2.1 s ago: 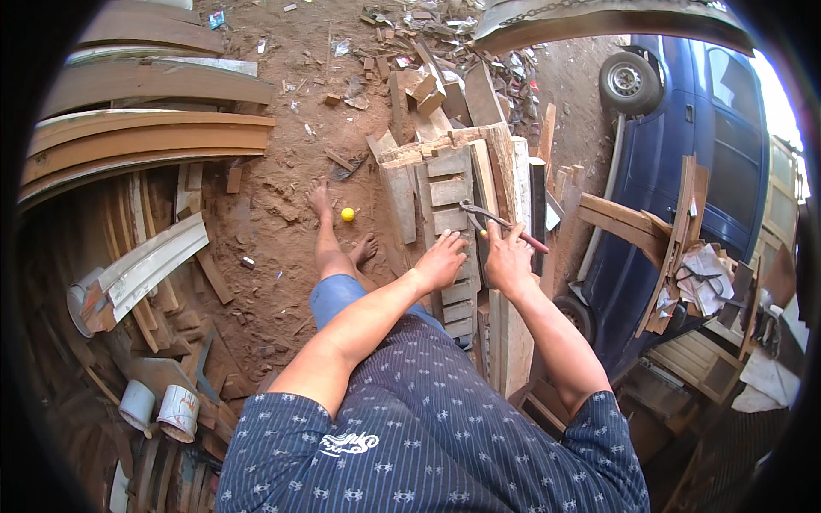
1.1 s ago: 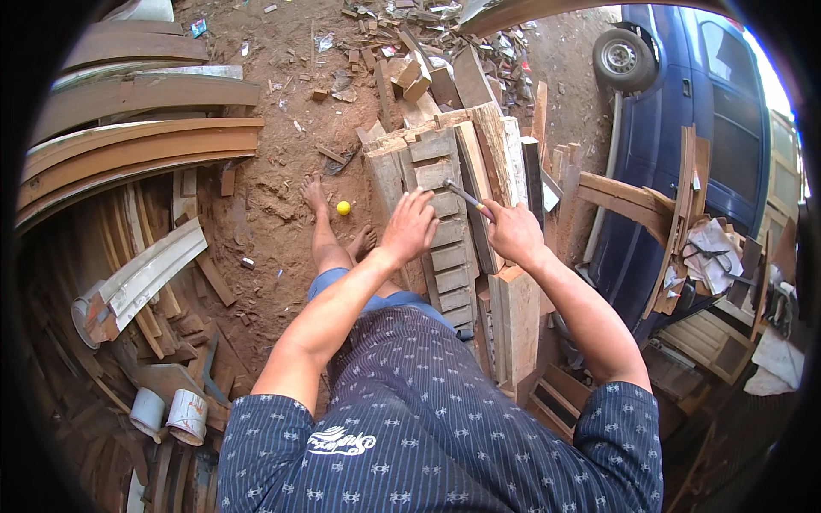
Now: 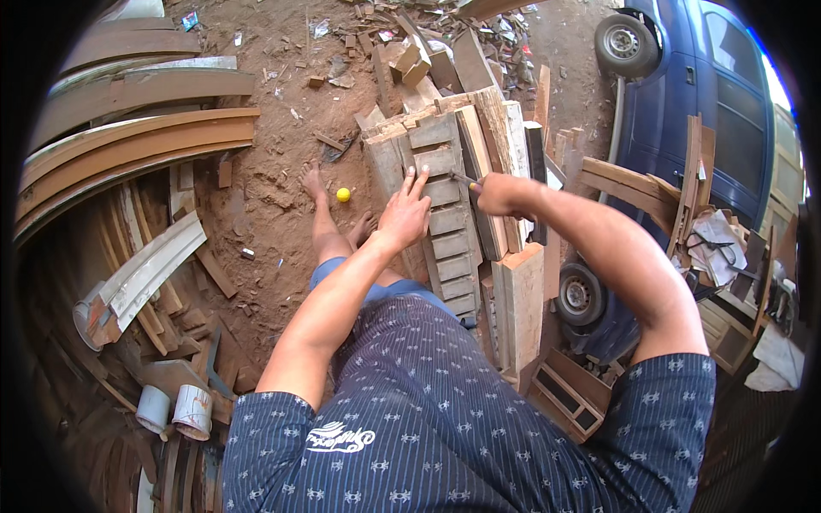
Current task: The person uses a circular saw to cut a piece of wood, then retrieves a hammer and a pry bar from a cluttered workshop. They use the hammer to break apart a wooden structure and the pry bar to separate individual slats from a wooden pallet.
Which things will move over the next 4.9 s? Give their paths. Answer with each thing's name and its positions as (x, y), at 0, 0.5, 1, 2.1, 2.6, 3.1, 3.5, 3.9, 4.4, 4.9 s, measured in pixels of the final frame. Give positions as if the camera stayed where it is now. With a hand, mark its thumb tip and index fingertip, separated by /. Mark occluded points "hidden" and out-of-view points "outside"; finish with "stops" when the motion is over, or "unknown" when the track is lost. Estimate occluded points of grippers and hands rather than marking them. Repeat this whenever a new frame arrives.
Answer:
red-handled metal pincers: (473, 186) (478, 201) (482, 195) (474, 210) (480, 198) (464, 219) (471, 210) (467, 217) (470, 254) (485, 259)
left hand: (427, 215)/(423, 208) (428, 215)/(424, 208) (443, 141)/(436, 134) (436, 147)/(429, 141) (440, 142)/(434, 136) (433, 145)/(427, 141) (436, 141)/(429, 137) (433, 143)/(426, 139) (441, 142)/(434, 137) (451, 207)/(451, 205)
right hand: (492, 204)/(494, 196) (491, 228)/(484, 198) (490, 213)/(490, 220) (483, 230)/(480, 230) (473, 205)/(475, 223) (466, 241)/(459, 234) (464, 224)/(465, 234) (461, 231)/(461, 235) (470, 262)/(473, 255) (485, 274)/(491, 255)

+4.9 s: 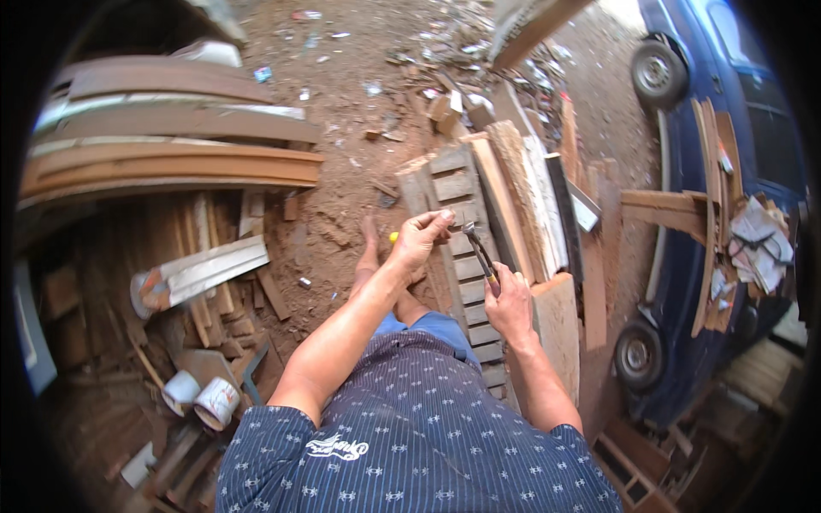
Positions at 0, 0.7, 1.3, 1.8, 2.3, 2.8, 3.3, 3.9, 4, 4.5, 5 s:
red-handled metal pincers: (489, 269) (346, 354) (268, 401) (332, 388) (497, 350) (507, 341) (567, 432) outside outside (555, 483) (514, 474)
long grey slatted wooden panel: (471, 282) (471, 282) (471, 282) (471, 282) (471, 282) (475, 307) (530, 334) (573, 393) (534, 382) (494, 384) (446, 361)
left hand: (447, 214)/(452, 216) (302, 339)/(307, 335) (232, 407)/(235, 403) (213, 414)/(216, 409) (388, 302)/(387, 294) (439, 258)/(441, 263) (660, 445)/(697, 339) (609, 464)/(610, 440) (582, 440)/(576, 423) (524, 390)/(511, 379) (510, 405)/(491, 385)
right hand: (490, 285)/(495, 266) (360, 364)/(359, 353) (277, 408)/(274, 397) (342, 401)/(348, 394) (475, 367)/(492, 361) (486, 363)/(507, 348) (544, 446)/(553, 436) outside outside (554, 480)/(550, 472) (518, 466)/(515, 458)

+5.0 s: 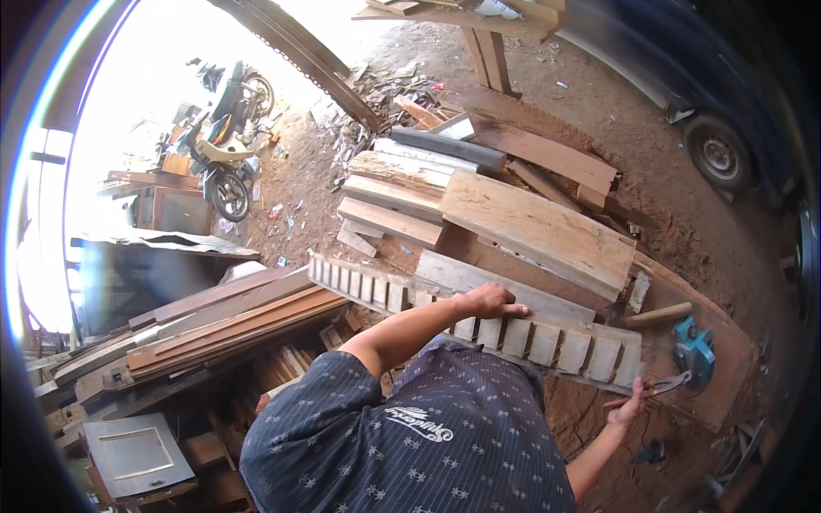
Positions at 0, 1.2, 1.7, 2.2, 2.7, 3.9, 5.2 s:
red-handled metal pincers: (649, 391) (579, 376) (540, 354) (515, 331) (502, 319) (552, 338) (518, 327)
long grey slatted wooden panel: (459, 323) (446, 255) stops
left hand: (524, 310)/(504, 309) (495, 305)/(522, 271) (489, 303)/(505, 264) (486, 267)/(482, 237) (488, 266)/(484, 238) (483, 262)/(482, 238) (474, 299)/(484, 304)
right hand: (640, 377)/(641, 372) (567, 387)/(570, 385) (538, 373)/(546, 358) (516, 337)/(522, 334) (503, 313)/(500, 324) (558, 359)/(554, 334) (534, 342)/(526, 323)

